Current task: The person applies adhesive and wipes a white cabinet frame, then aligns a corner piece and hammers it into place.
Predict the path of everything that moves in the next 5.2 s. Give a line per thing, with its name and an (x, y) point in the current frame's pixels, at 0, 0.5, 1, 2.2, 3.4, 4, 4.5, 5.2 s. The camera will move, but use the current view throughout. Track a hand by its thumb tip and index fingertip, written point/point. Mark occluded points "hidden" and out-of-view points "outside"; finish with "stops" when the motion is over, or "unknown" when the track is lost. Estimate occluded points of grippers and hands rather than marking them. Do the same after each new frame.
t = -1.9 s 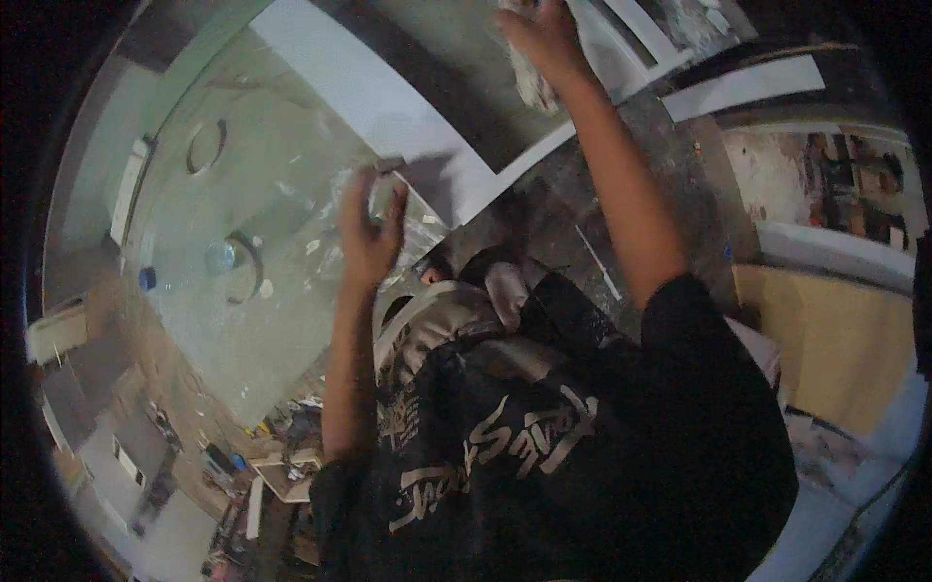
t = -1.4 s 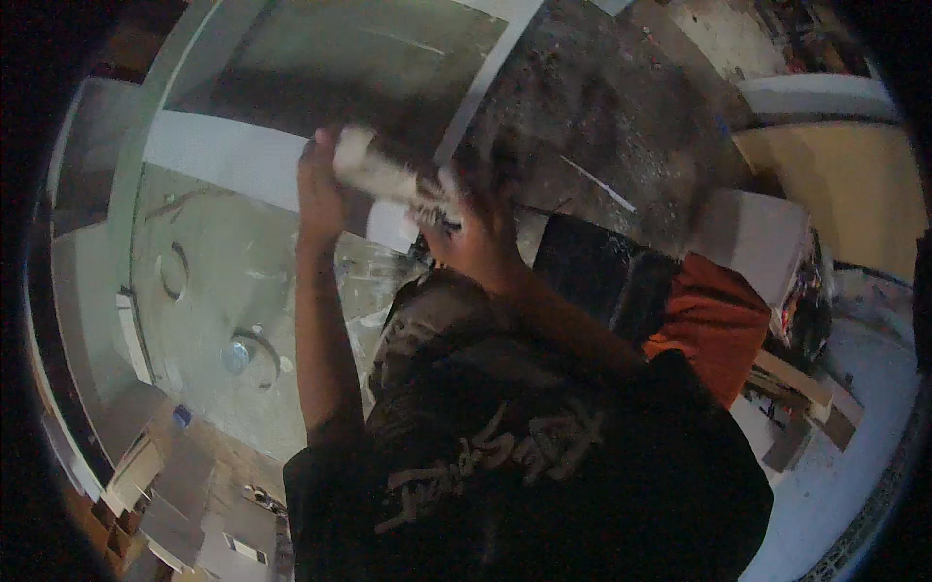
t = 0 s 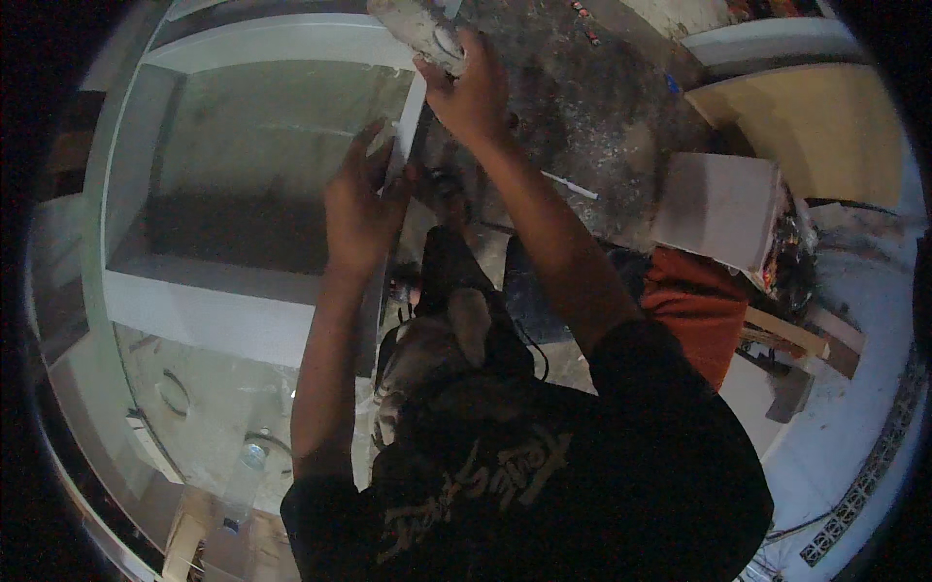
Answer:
dirty off-white rag: (418, 29) outside outside outside (527, 49) (352, 199) (368, 185) (361, 265)
left hand: (407, 171)/(383, 126) (406, 86)/(377, 56) (425, 89)/(404, 68) (424, 74)/(405, 61) (425, 145)/(389, 109) (399, 238)/(365, 208) (388, 306)/(342, 300) (353, 369)/(325, 356)
right hand: (415, 66)/(456, 34) (405, 27)/outside (472, 29)/(495, 14) outside (526, 28)/(522, 17) (324, 167)/(302, 111) (339, 158)/(324, 113) (401, 276)/(370, 227)

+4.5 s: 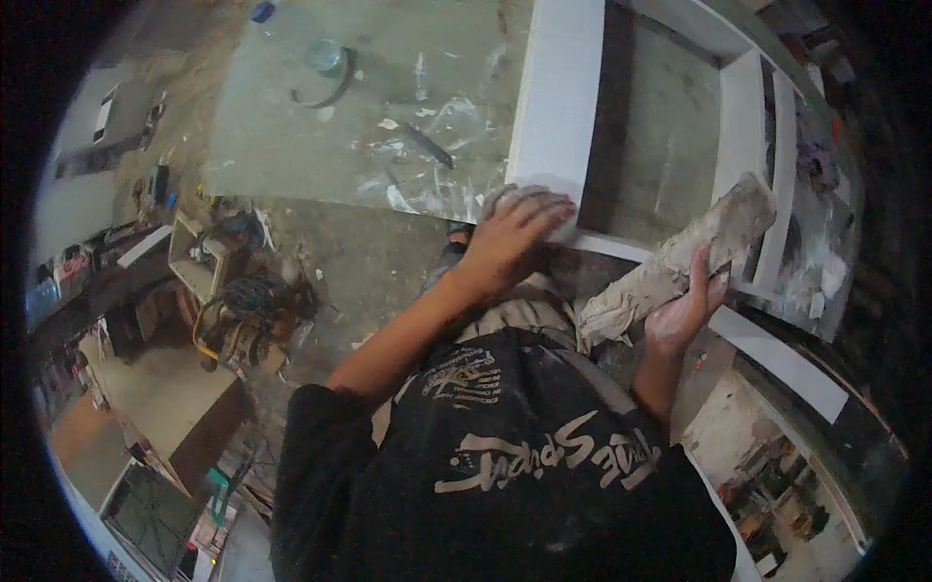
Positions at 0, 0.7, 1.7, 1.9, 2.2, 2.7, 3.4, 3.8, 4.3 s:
dirty off-white rag: (680, 262) (589, 231) (480, 131) (482, 106) (479, 83) stops
flat grey metal blade: (427, 144) (427, 144) (427, 144) (427, 144) (406, 143) (473, 171) (590, 234) (582, 209) (584, 225)
left hand: (548, 248)/(565, 210) (491, 211)/(484, 173) (525, 255)/(542, 224) (533, 258)/(550, 224) (534, 255)/(542, 227) (537, 253)/(540, 231) (547, 235)/(549, 209) (552, 237)/(553, 193) (534, 200)/(582, 182)
right hand: (702, 247)/(718, 232) (569, 259)/(613, 236) (447, 77)/(473, 76) (446, 61)/(484, 33) (425, 161)/(435, 141) (453, 141)/(460, 137) (574, 267)/(584, 262) (563, 268)/(575, 255) (557, 262)/(566, 256)

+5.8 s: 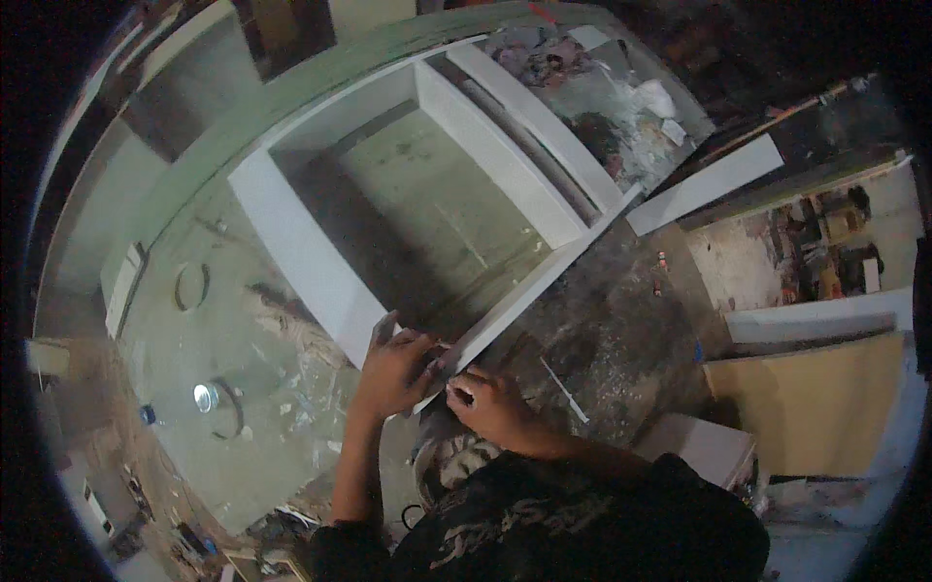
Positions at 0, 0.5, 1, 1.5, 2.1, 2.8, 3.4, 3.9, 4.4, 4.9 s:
flat grey metal blade: (435, 371) (442, 371) (449, 352) (414, 441) (319, 547) outside outside (195, 550) (165, 543) hidden
left hand: (439, 366)/(440, 344) (441, 365)/(444, 343) (446, 352)/(441, 328) (389, 468)/(374, 450) unknown
right hand: (454, 394)/(457, 385) (452, 390)/(457, 377) (459, 368)/(469, 364) (419, 429)/(425, 421) (331, 549)/(329, 540) outside outside (202, 553)/(203, 549) (169, 547)/(169, 542) unknown

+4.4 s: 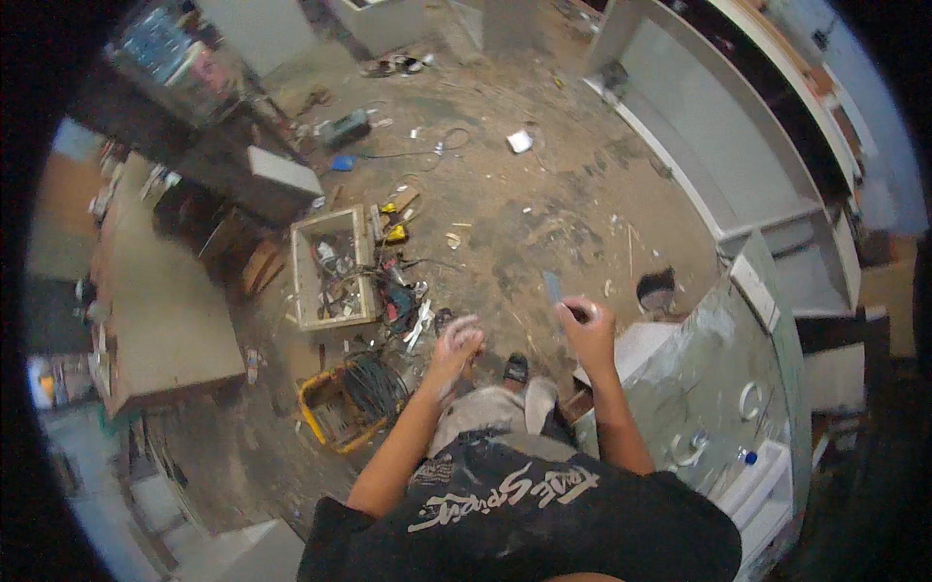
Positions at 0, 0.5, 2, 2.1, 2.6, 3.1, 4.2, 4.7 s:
flat grey metal blade: (553, 288) (439, 143) (374, 24) (370, 53) (365, 120) hidden hidden (244, 69)
left hand: (479, 335)/(473, 320) (408, 146)/(412, 129) (370, 20)/(364, 26) (365, 51)/(361, 59) (364, 117)/(358, 127) (345, 90)/(337, 95) (288, 67)/(282, 74) (248, 66)/(243, 69)
right hand: (559, 308)/(561, 306) (448, 150)/(451, 150) outside (404, 15)/(409, 15) (505, 51)/(509, 51) (385, 23)/(387, 23) (322, 30)/(325, 30) (311, 33)/(317, 33)

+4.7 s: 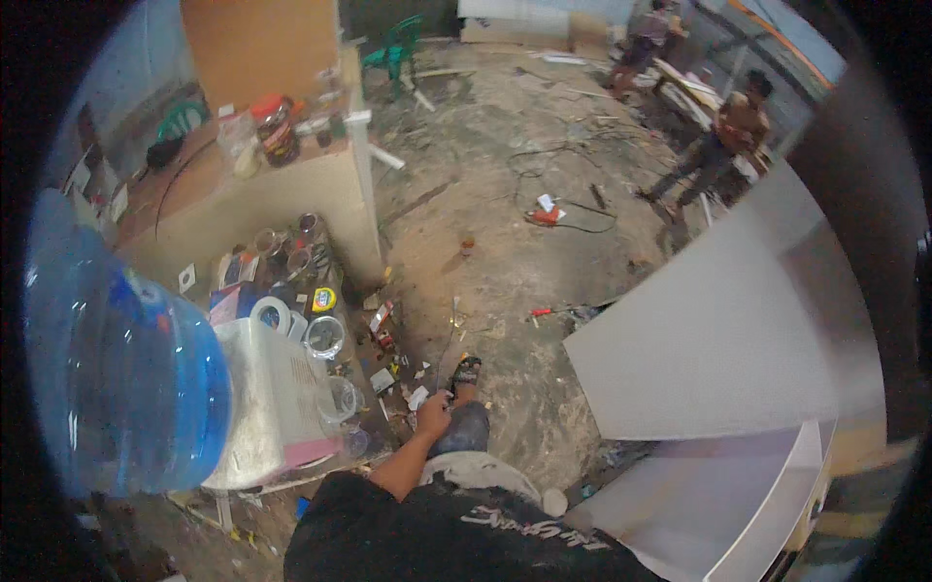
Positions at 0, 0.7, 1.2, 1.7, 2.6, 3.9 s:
flat grey metal blade: (447, 399) hidden hidden hidden hidden (532, 80)
left hand: (455, 406)/(453, 393) (427, 333)/(424, 322) (463, 279)/(456, 273) (465, 208)/(458, 205) (471, 145)/(461, 144) (536, 79)/(533, 78)
right hand: (539, 491)/(545, 493) (552, 296)/(557, 305) (591, 285)/(598, 296) (567, 250)/(568, 253) (539, 136)/(541, 141) (563, 126)/(566, 135)

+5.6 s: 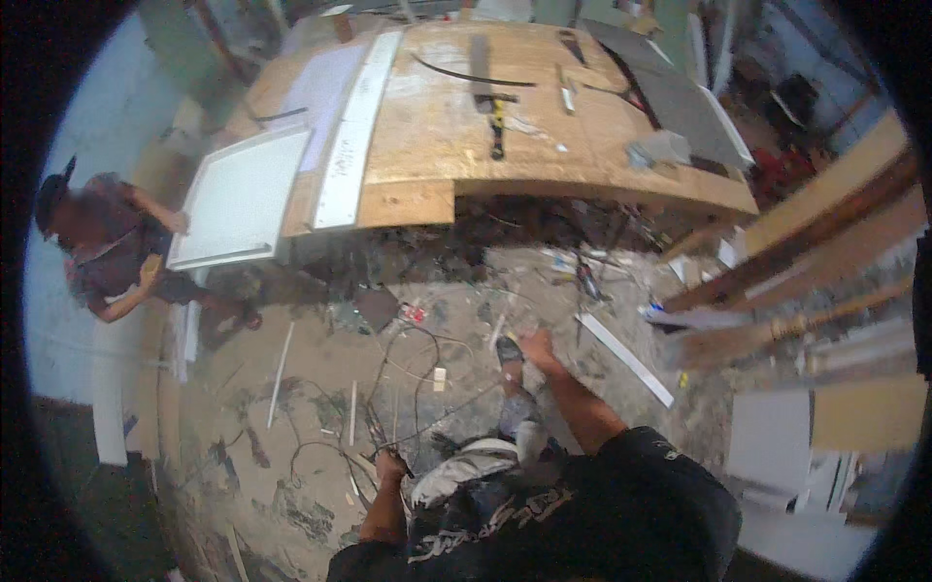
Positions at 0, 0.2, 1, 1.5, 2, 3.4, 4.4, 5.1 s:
flat grey metal blade: (403, 467) (415, 464) (483, 488) (451, 500) hidden hidden hidden hidden
hammer with yellow and black handle: (497, 124) (497, 124) (491, 136) (481, 307) (361, 415) outside hidden hidden
left hand: (399, 453)/(393, 449) (413, 460)/(407, 458) (478, 480)/(468, 484) (439, 504)/(430, 505) (506, 536)/(508, 538) outside outside outside
right hand: (517, 331)/(520, 328) (495, 213)/(507, 204) (493, 161)/(501, 169) (469, 269)/(473, 279) (372, 417)/(375, 407) outside outside outside

